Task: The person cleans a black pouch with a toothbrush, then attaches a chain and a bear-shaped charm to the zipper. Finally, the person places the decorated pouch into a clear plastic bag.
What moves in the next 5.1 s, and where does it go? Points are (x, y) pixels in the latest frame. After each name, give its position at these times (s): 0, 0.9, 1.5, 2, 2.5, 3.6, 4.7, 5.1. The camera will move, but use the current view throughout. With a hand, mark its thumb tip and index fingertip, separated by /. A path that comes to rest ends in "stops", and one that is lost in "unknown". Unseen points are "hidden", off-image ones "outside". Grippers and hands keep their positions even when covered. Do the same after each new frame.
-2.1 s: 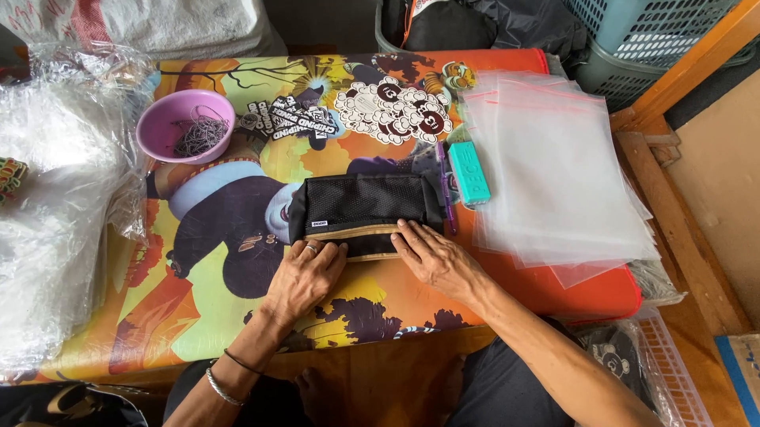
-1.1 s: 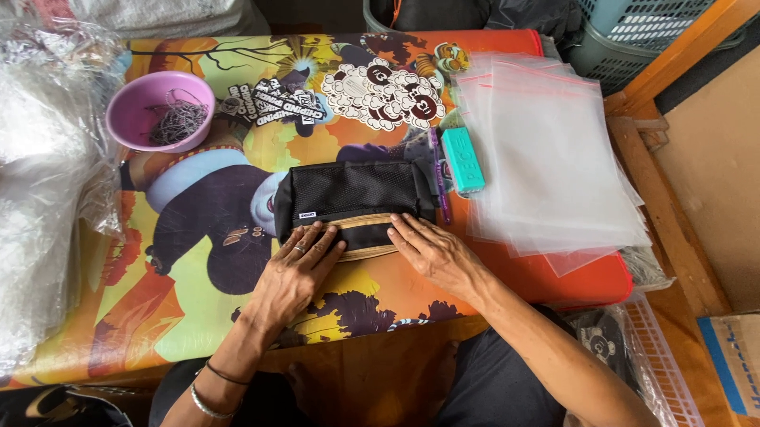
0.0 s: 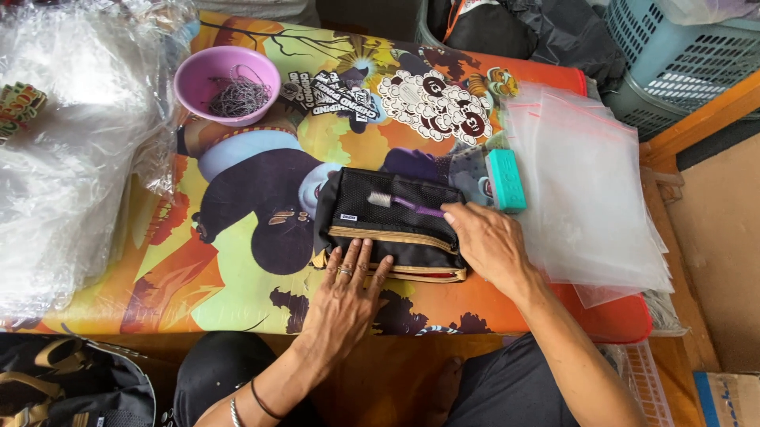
purple toothbrush: (425, 210) (409, 167) (414, 176) (428, 234) (392, 249) (474, 290) (458, 305) (479, 300)
left hand: (386, 300)/(390, 256) (385, 299)/(392, 258) (385, 299)/(392, 259) (386, 299)/(390, 257) (375, 305)/(399, 274) (370, 305)/(400, 275) (366, 300)/(398, 272) (373, 281)/(394, 265)
right hand: (452, 217)/(444, 207) (421, 171)/(423, 168) (431, 181)/(433, 181) (446, 238)/(449, 238) (407, 256)/(410, 256) (488, 326)/(485, 316) (483, 330)/(480, 324) (505, 318)/(504, 313)

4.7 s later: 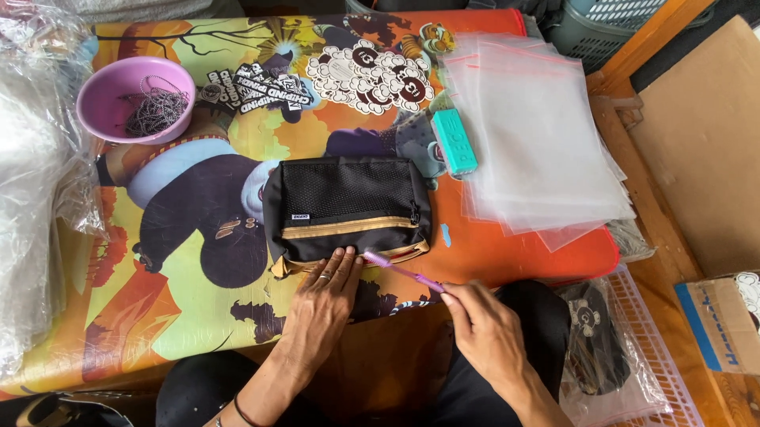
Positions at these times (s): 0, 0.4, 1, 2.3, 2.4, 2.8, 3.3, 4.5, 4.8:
purple toothbrush: (418, 278) (440, 268) (484, 203) (463, 184) (452, 207) (456, 211) (468, 283) (296, 233) (298, 213)
left hand: (334, 291)/(359, 256) (336, 271)/(353, 251) (340, 275)/(360, 256) (331, 272)/(362, 259) (330, 271)/(360, 258) (328, 271)/(361, 258) (331, 272)/(361, 259) (345, 286)/(362, 254) (343, 284)/(363, 256)
right hand: (448, 296)/(445, 291) (470, 279)/(470, 274) (495, 211)/(488, 208) (486, 208)/(477, 191) (477, 223)/(464, 217) (475, 220)/(464, 215) (492, 287)/(485, 296) (319, 220)/(318, 223) (321, 199)/(322, 204)

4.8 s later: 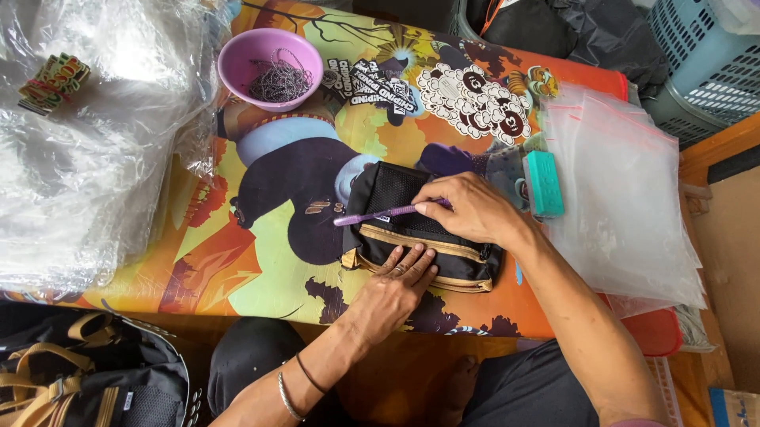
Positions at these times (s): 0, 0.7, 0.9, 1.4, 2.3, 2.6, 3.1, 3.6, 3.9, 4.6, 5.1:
purple toothbrush: (394, 211) (459, 159) (464, 170) (415, 162) (461, 225) (550, 240) (534, 225) (539, 197) (433, 225) (484, 146) (527, 227)
left hand: (408, 290)/(434, 269) (410, 289)/(437, 265) (409, 282)/(432, 265) (420, 273)/(417, 255) (412, 274)/(409, 218) (394, 261)/(415, 224) (407, 268)/(417, 228) (402, 266)/(420, 227) (403, 262)/(417, 227) (418, 274)/(427, 245) (408, 262)/(404, 221)
right hand: (421, 204)/(417, 209) (478, 173)/(476, 176) (478, 182)/(478, 188) (437, 183)/(436, 167) (493, 244)/(480, 237) (577, 271)/(575, 257) (548, 241)/(550, 245) (564, 226)/(564, 222) (466, 246)/(452, 235) (502, 165)/(501, 162) (531, 250)/(539, 247)

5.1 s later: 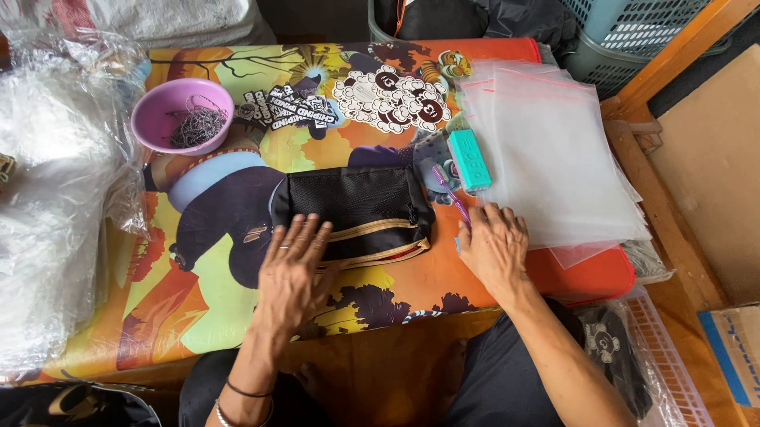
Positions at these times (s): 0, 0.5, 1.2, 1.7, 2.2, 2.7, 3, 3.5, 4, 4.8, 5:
black pouch with tan zippers: (354, 217) (361, 205) (366, 203) (366, 204) (363, 207) (364, 207) (366, 205) (365, 212) stops
left hand: (346, 264)/(333, 226) (361, 271)/(363, 273) (320, 238)/(322, 234) (312, 239)/(312, 239) (316, 248)/(321, 232) (332, 244)/(334, 247) (332, 250)/(328, 247) (182, 122)/(194, 116) (191, 116)/(199, 107) (192, 85)/(180, 60) (185, 87)/(187, 79)
right hand: (464, 224)/(472, 219) (422, 245)/(422, 231) (427, 241)/(425, 233) (422, 236)/(421, 228) (414, 239)/(418, 225) (411, 240)/(406, 239) (400, 242)/(409, 243) (218, 114)/(216, 116) (207, 107)/(199, 112) (185, 75)/(182, 62) (193, 89)/(183, 74)

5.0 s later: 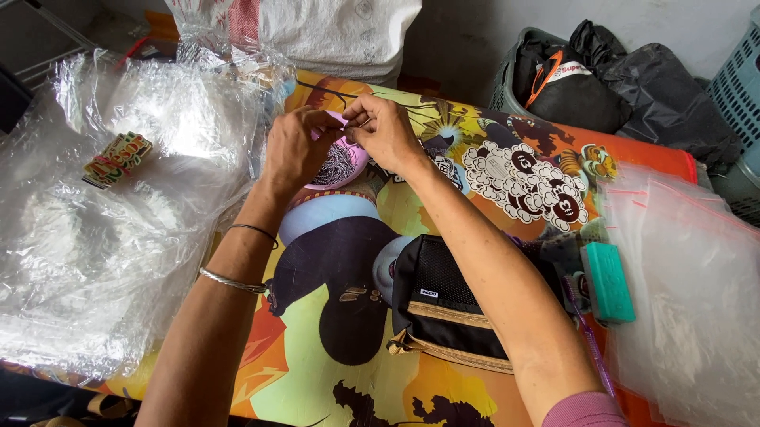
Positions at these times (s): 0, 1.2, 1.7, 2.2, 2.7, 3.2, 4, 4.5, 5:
thin silver ball chain: (344, 128) (503, 277) (492, 293) (492, 293) (490, 292) (489, 291) (551, 317) (498, 326) (496, 329)
bear-shaped charm tag: hidden hidden (576, 211) (572, 204) (525, 321) (468, 277) (490, 298) stops
left hand: (340, 130)/(344, 122) (440, 264)/(437, 270) (444, 259)/(447, 255) (424, 245)/(425, 239) (522, 315)/(520, 295) (465, 289)/(454, 277) (534, 346)/(535, 334) (511, 331)/(508, 330) (493, 328)/(490, 323)
right hand: (344, 132)/(341, 116) (573, 293)/(569, 291) (586, 225)/(590, 213) (583, 203)/(589, 198) (519, 300)/(522, 287) (523, 310)/(524, 308) (615, 332)/(611, 329) (516, 338)/(507, 338) (527, 341)/(523, 333)

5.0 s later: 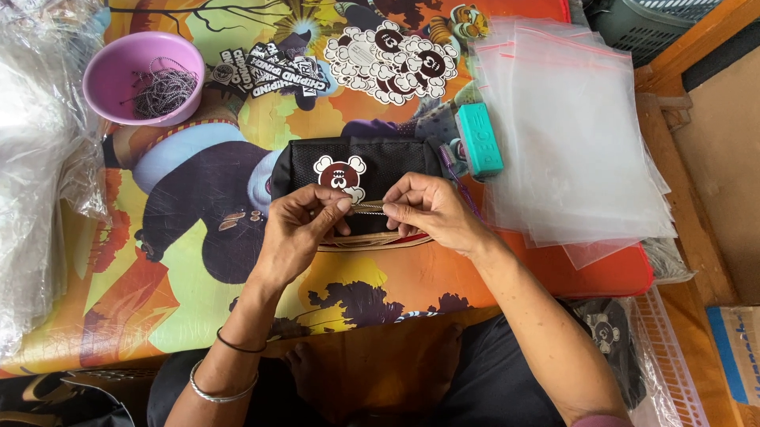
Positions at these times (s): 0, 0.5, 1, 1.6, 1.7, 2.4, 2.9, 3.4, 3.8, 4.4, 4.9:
thin silver ball chain: (368, 209) (369, 208) (368, 210) (376, 214) (383, 219) (369, 207) (372, 204) hidden hidden hidden hidden
bear-shaped charm tag: (340, 178) (340, 178) (340, 178) (340, 178) (340, 178) (342, 182) (365, 183) (385, 205) (387, 199) (389, 205) (385, 206)
left hand: (347, 205)/(348, 202) (337, 209)/(344, 205) (334, 210)/(342, 207) (349, 210)/(361, 205) (359, 216)/(365, 209) (349, 210)/(340, 176) (340, 197)/(348, 187) (371, 222)/(368, 213) (379, 224)/(377, 212) (374, 229)/(380, 214) (370, 234)/(380, 212)
right hand: (384, 208)/(384, 203) (397, 209)/(395, 204) (402, 215)/(399, 208) (386, 220)/(385, 191) (372, 233)/(367, 199) (392, 206)/(392, 207) (387, 206)/(385, 207) (385, 208)/(381, 209) (383, 209)/(380, 212) (381, 214)/(376, 216) (380, 219)/(373, 224)

